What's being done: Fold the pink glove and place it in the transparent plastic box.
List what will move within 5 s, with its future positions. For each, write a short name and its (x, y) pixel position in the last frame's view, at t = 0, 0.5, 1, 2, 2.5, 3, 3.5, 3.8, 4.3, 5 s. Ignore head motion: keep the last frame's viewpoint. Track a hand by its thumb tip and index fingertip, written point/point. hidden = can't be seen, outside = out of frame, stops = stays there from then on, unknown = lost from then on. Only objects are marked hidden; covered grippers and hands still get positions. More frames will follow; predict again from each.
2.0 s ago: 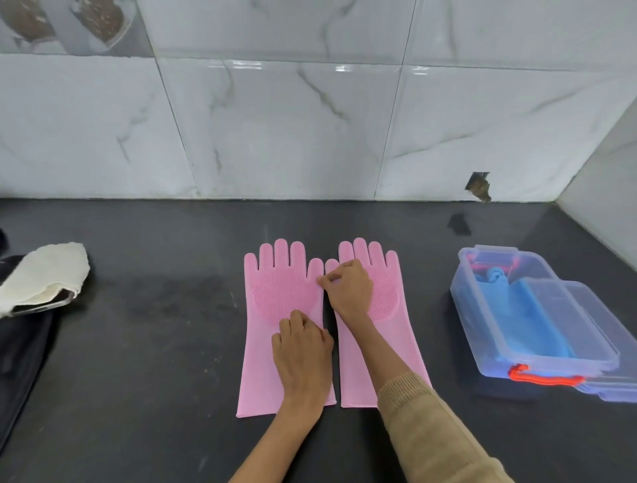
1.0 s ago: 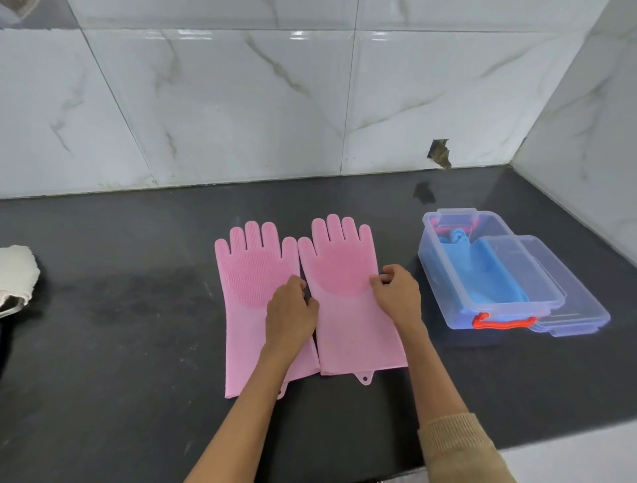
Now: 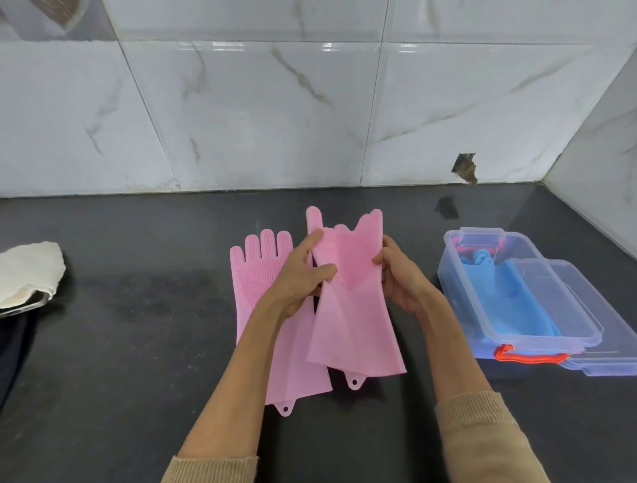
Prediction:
pink silicone glove: (352, 294) (278, 317) (278, 325) (277, 322) (277, 322) (277, 320) (272, 336) (272, 335) stops
pink silicone glove: (277, 319) (277, 319) (277, 319) (240, 351) (240, 354) (243, 353) hidden hidden hidden hidden
left hand: (330, 273)/(323, 231) (250, 312)/(234, 265) (240, 310)/(243, 290) (233, 302)/(233, 312) (238, 311)/(236, 313) (239, 305)/(234, 324) (284, 430)/(247, 335) (287, 425)/(289, 401) (282, 431)/(282, 400) (285, 377)/(275, 387)
right hand: (375, 262)/(363, 238) (308, 287)/(308, 255) (311, 294)/(313, 290) (316, 290)/(319, 303) (311, 299)/(316, 307) (305, 296)/(323, 315) (290, 374)/(319, 317) (291, 430)/(289, 388) (294, 402)/(291, 400) (294, 392)/(296, 387)

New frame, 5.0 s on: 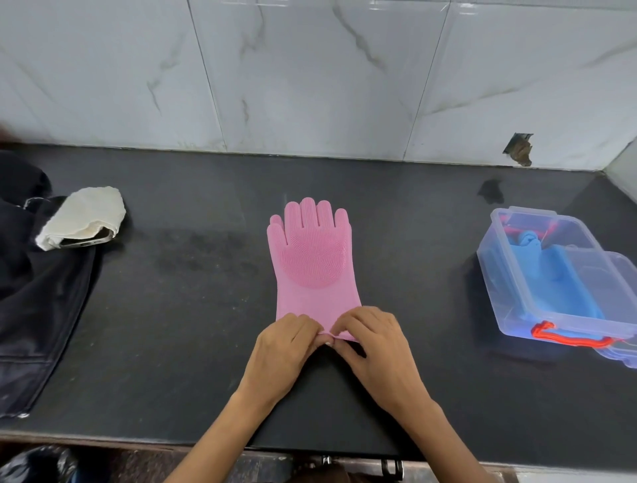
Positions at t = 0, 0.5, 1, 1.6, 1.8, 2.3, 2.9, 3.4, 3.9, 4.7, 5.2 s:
pink silicone glove: (316, 282) (320, 311) (322, 313) (319, 304) (319, 302) (318, 263) (313, 247) (313, 246) (321, 259) (529, 215) (576, 257)
pink silicone glove: hidden hidden hidden hidden hidden (318, 270) (312, 251) (314, 251) (323, 263) (540, 219) (588, 263)
left hand: (325, 324)/(312, 334) (350, 400)/(327, 397) (337, 392)/(336, 402) (332, 386)/(322, 394) (343, 366)/(331, 366) (320, 211)/(316, 218) (312, 207)/(312, 208) (298, 242)/(282, 254) (305, 248)/(297, 254) (499, 202)/(479, 192) (552, 240)/(541, 183)
right hand: (330, 340)/(333, 335) (361, 405)/(343, 387) (351, 240)/(353, 250) (357, 232)/(354, 245) (351, 234)/(355, 238) (357, 256)/(352, 250) (338, 241)/(350, 230) (333, 232)/(349, 254) (347, 238)/(351, 248) (588, 191)/(594, 201) (620, 235)/(621, 248)

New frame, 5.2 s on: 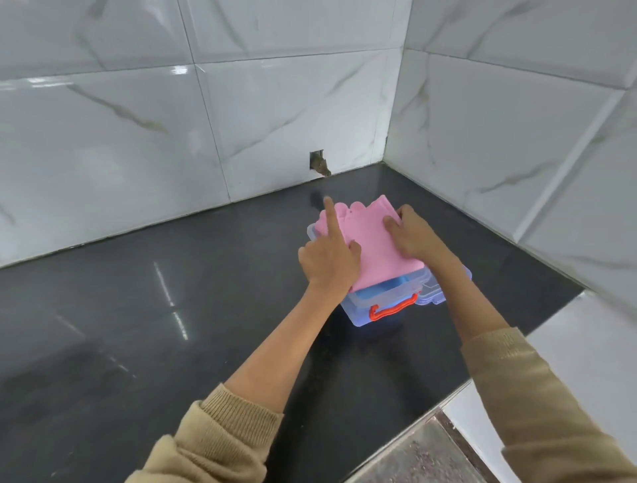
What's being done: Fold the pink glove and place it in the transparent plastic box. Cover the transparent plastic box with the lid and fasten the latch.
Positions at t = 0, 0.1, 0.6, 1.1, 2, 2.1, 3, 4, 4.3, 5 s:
pink silicone glove: (370, 243) (366, 244) (352, 251) (356, 253) (362, 261) (362, 262) (152, 358) (135, 370) stops
pink silicone glove: (373, 247) (370, 248) (355, 253) (358, 255) (366, 265) (365, 266) (154, 366) (136, 376) stops
transparent plastic box with red latches: (368, 274) (368, 274) (368, 274) (368, 274) (363, 268) (363, 269) (154, 363) (139, 371) stops
transparent plastic lid: (446, 276) (446, 276) (446, 276) (446, 276) (446, 276) (446, 276) (446, 276) (446, 276) (446, 276) (404, 267)
left hand: (348, 238)/(322, 197) (350, 243)/(336, 201) (346, 260)/(324, 238) (341, 263)/(327, 233) (352, 261)/(324, 243) (352, 261)/(323, 241) (109, 387)/(100, 343) (234, 266)/(198, 250) (361, 250)/(335, 243) (394, 273)/(371, 250)
right hand: (388, 216)/(394, 223) (385, 221)/(391, 222) (368, 253)/(369, 220) (369, 270)/(365, 228) (384, 243)/(379, 231) (385, 250)/(381, 231) (178, 343)/(194, 296) (348, 273)/(331, 242) (433, 234)/(418, 239) (436, 261)/(439, 264)

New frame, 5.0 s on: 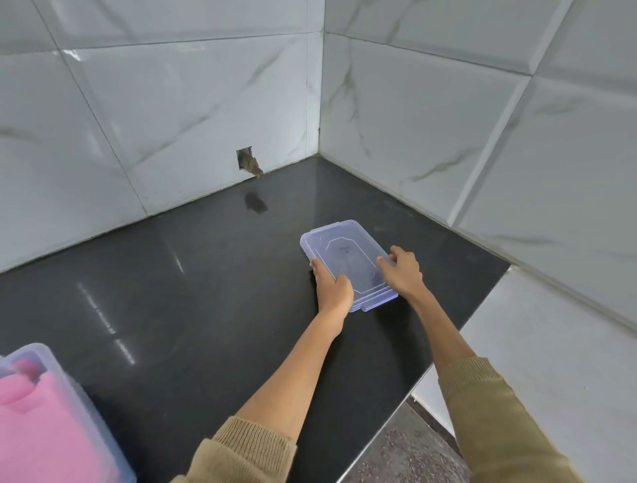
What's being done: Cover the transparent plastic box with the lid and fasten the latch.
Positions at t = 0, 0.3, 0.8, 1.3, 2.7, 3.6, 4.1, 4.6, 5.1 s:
transparent plastic lid: (350, 264) (345, 268) (272, 260) (54, 357) outside (30, 447) (83, 408) (16, 462) (18, 462)
left hand: (339, 277)/(313, 255) (328, 279)/(318, 257) (240, 281)/(223, 244) outside outside outside outside outside outside
right hand: (379, 257)/(383, 259) (381, 264)/(379, 254) (319, 261)/(312, 245) (132, 324)/(135, 289) (68, 430)/(68, 378) (19, 331)/(56, 359) (74, 305)/(98, 340) (61, 414)/(48, 399) (103, 449)/(90, 444)

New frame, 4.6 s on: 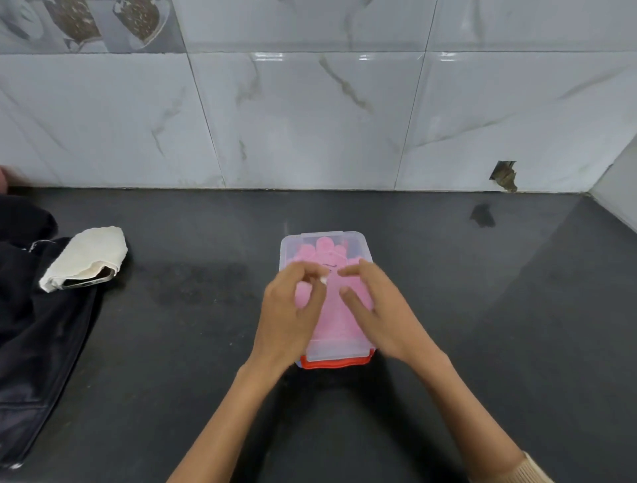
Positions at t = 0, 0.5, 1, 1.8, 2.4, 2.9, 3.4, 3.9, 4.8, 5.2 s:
pink silicone glove: (330, 294) (330, 294) (330, 294) (322, 294) (331, 278) stops
pink silicone glove: (331, 301) (331, 301) (331, 301) (325, 297) (335, 279) stops
left hand: (318, 278)/(328, 275) (339, 360)/(323, 324) (339, 359)/(319, 325) (374, 390)/(351, 328) (318, 328)/(325, 310) (345, 285)/(311, 247) (343, 284)/(311, 245) (344, 284)/(312, 245) (344, 283)/(311, 244) (336, 280)/(312, 245)
right hand: (345, 284)/(339, 272) (365, 320)/(346, 313) (356, 360)/(357, 319) (335, 291)/(367, 274) (364, 287)/(359, 257) (364, 288)/(359, 256) (389, 298)/(408, 298) (389, 295)/(428, 285) (399, 291)/(412, 265) (386, 287)/(387, 244)

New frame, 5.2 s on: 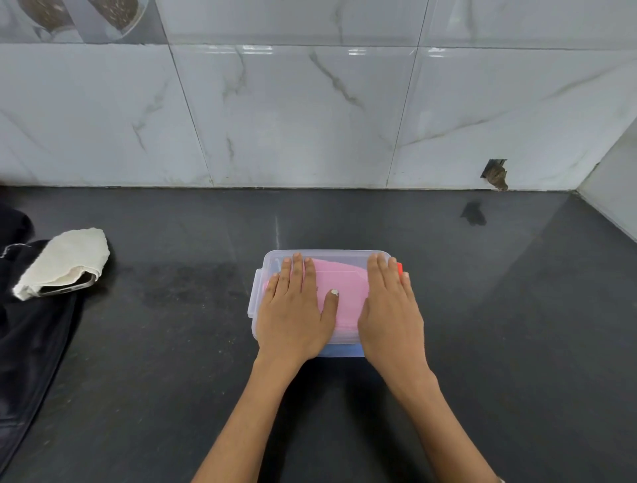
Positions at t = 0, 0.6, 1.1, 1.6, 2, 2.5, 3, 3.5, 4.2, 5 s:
pink silicone glove: (330, 295) (330, 295) (330, 295) (330, 295) (330, 295) (330, 295) (330, 295) (330, 295) (337, 314) (338, 317)
pink silicone glove: (336, 296) (336, 296) (336, 296) (336, 296) (336, 296) (336, 296) (336, 296) (336, 296) (342, 318) (339, 324)
transparent plastic box with red latches: (330, 304) (330, 304) (330, 304) (330, 304) (330, 304) (330, 304) (330, 304) (330, 304) (333, 311) (334, 319)
transparent plastic lid: (330, 296) (330, 296) (331, 295) (331, 294) (330, 295) (330, 296) (331, 296) (330, 297) (334, 304) (334, 315)
left hand: (329, 284)/(303, 247) (318, 282)/(303, 247) (258, 292)/(226, 300) (267, 289)/(258, 295) (261, 289)/(233, 273) (264, 299)/(250, 274) (329, 279)/(304, 240) (320, 284)/(300, 251) (296, 275)/(304, 270) (289, 286)/(283, 266)
right hand: (379, 290)/(380, 246) (335, 288)/(345, 252) (335, 289)/(343, 254) (335, 289)/(343, 254) (334, 289)/(343, 255) (337, 289)/(343, 255) (337, 288)/(343, 255) (334, 289)/(342, 256) (325, 280)/(354, 247) (369, 289)/(351, 284)

